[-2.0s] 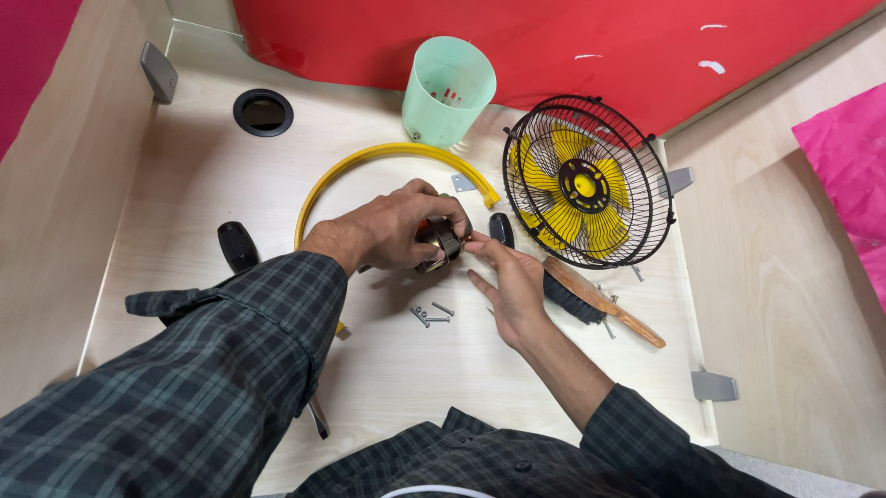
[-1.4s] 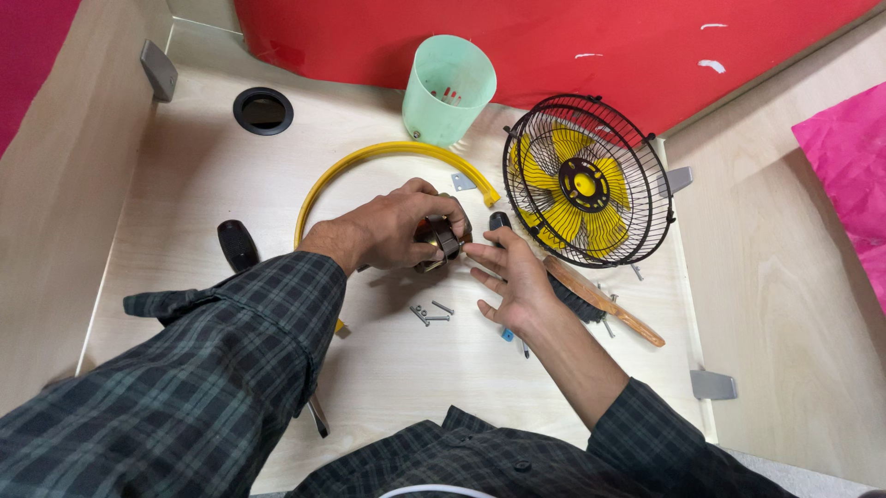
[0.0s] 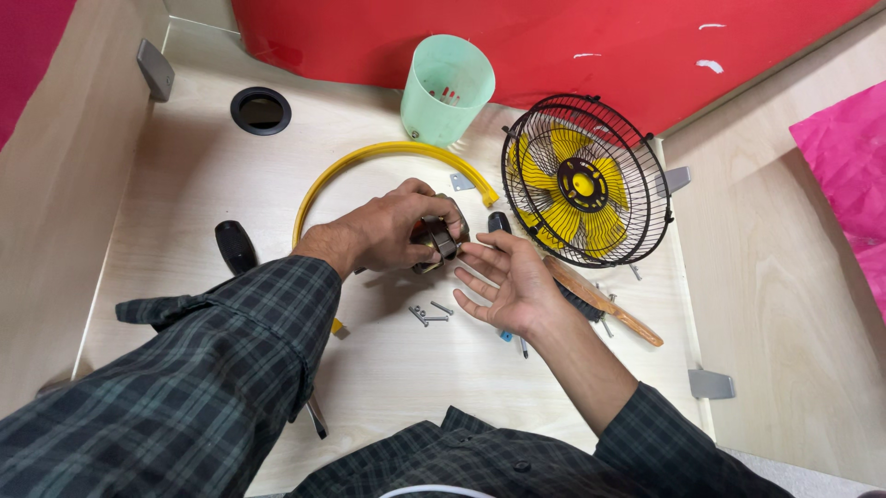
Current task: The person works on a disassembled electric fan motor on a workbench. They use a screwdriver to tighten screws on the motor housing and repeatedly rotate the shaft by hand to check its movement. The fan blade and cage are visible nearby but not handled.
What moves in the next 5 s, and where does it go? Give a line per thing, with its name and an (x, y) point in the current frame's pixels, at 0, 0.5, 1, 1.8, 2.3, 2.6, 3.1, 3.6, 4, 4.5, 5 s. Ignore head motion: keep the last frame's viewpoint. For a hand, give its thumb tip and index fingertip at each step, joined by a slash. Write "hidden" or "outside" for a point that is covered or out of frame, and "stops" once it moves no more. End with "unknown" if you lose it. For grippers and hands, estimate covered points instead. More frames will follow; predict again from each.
left hand: (434, 267)/(453, 237) (434, 266)/(456, 237) (434, 264)/(453, 236) (433, 266)/(455, 236) (430, 265)/(454, 236) (430, 264)/(451, 235) (430, 265)/(453, 238) (431, 264)/(452, 237) (430, 267)/(452, 238) (433, 268)/(452, 237) (433, 263)/(452, 210)
right hand: (486, 236)/(472, 243) (464, 244)/(461, 250) (467, 246)/(464, 251) (461, 244)/(464, 251) (460, 241)/(458, 256) (469, 237)/(460, 253) (461, 247)/(464, 253) (463, 244)/(461, 252) (462, 257)/(454, 246) (464, 255)/(457, 246) (488, 250)/(496, 241)

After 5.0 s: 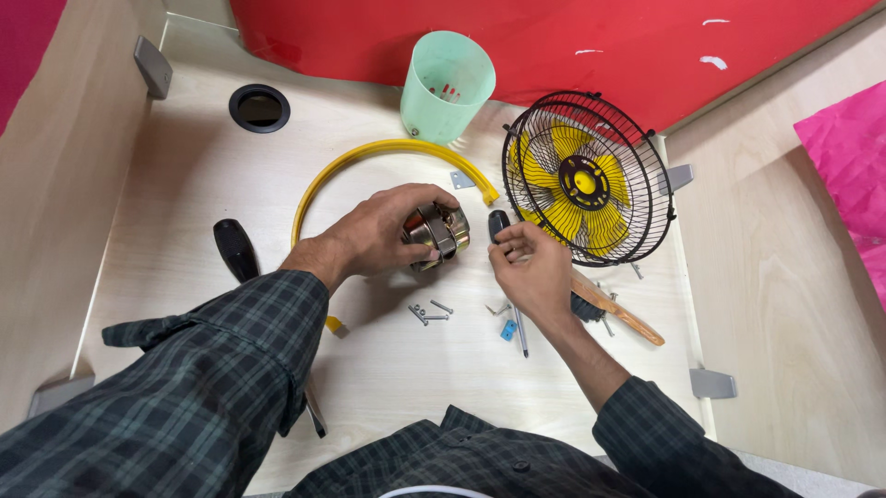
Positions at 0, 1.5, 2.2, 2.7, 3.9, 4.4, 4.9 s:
shorter black-handled screwdriver: (501, 232) (402, 235) (332, 234) (324, 231) stops
left hand: (434, 263)/(454, 210) (380, 195)/(371, 197) (285, 206)/(284, 219) (278, 206)/(279, 217) (278, 208)/(279, 217) (276, 210)/(277, 223) (268, 210)/(286, 211)
right hand: (490, 249)/(498, 240) (490, 246)/(477, 198) (425, 274)/(424, 201) stops

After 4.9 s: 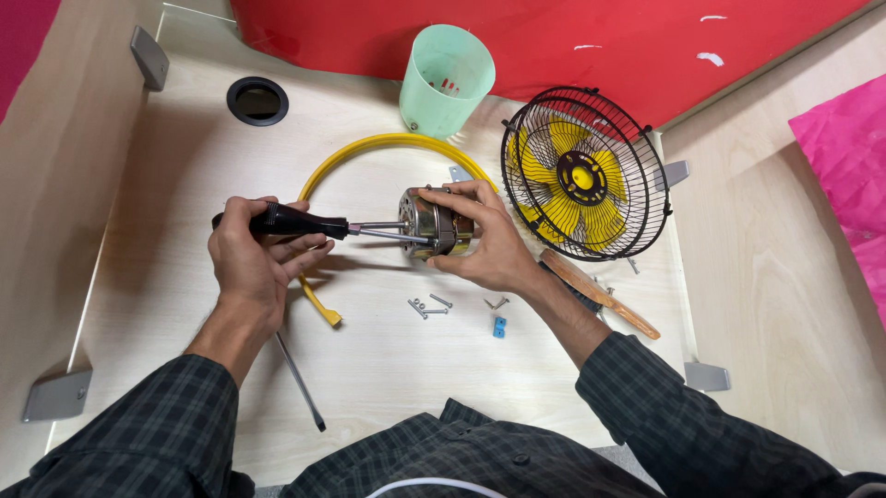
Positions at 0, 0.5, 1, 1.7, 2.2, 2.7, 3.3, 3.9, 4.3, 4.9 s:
left hand: (263, 204)/(282, 205) (276, 201)/(281, 220) (239, 196)/(256, 176) (241, 200)/(252, 183) (241, 197)/(262, 187) (242, 191)/(268, 200) (250, 196)/(270, 197) (260, 183)/(264, 193) (251, 208)/(274, 217) (231, 206)/(246, 186)
right hand: (428, 269)/(417, 195) (424, 271)/(423, 195) (425, 271)/(422, 196) (424, 271)/(423, 195) (438, 266)/(440, 193) (446, 252)/(452, 231) (455, 249)/(458, 232) stops

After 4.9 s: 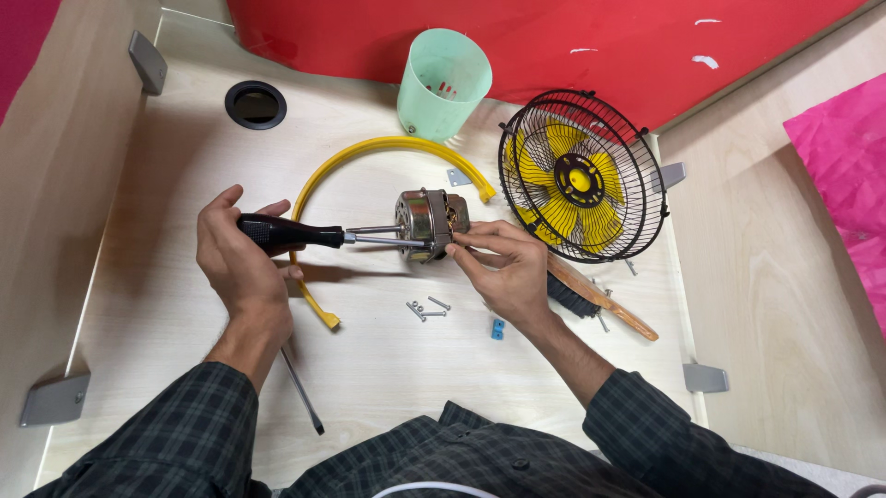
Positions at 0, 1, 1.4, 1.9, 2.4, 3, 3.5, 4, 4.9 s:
left hand: (229, 210)/(244, 189) (248, 200)/(265, 220) (239, 208)/(250, 201) (233, 223)/(248, 207) (245, 210)/(256, 227) (226, 217)/(250, 201) (229, 220)/(252, 208) (232, 215)/(252, 202) (237, 211)/(260, 199)

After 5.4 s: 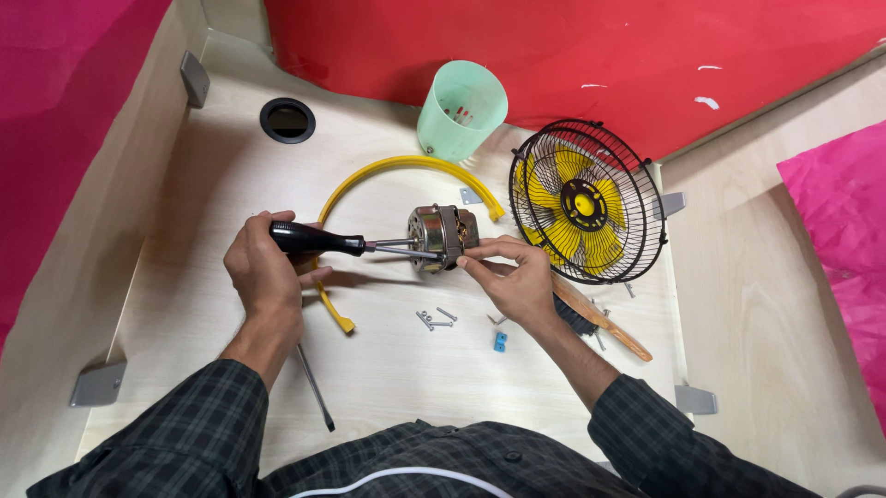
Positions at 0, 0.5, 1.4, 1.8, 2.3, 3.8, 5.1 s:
metal fan motor: (443, 238) (444, 239) (446, 236) (446, 236) (447, 237) (488, 234) (487, 233)
shorter black-handled screwdriver: (346, 243) (347, 241) (347, 237) (347, 236) (349, 227) (402, 229) (404, 231)
left hand: (271, 222)/(298, 216) (264, 214)/(269, 213) (270, 210)/(272, 212) (282, 221)/(276, 210) (305, 192)/(290, 194) (355, 204)/(353, 201) (348, 203)/(362, 215)
right hand: (464, 262)/(464, 254) (464, 265)/(464, 257) (465, 263)/(466, 257) (465, 262)/(467, 254) (464, 264)/(466, 258) (507, 259)/(509, 252) (508, 257)/(509, 248)

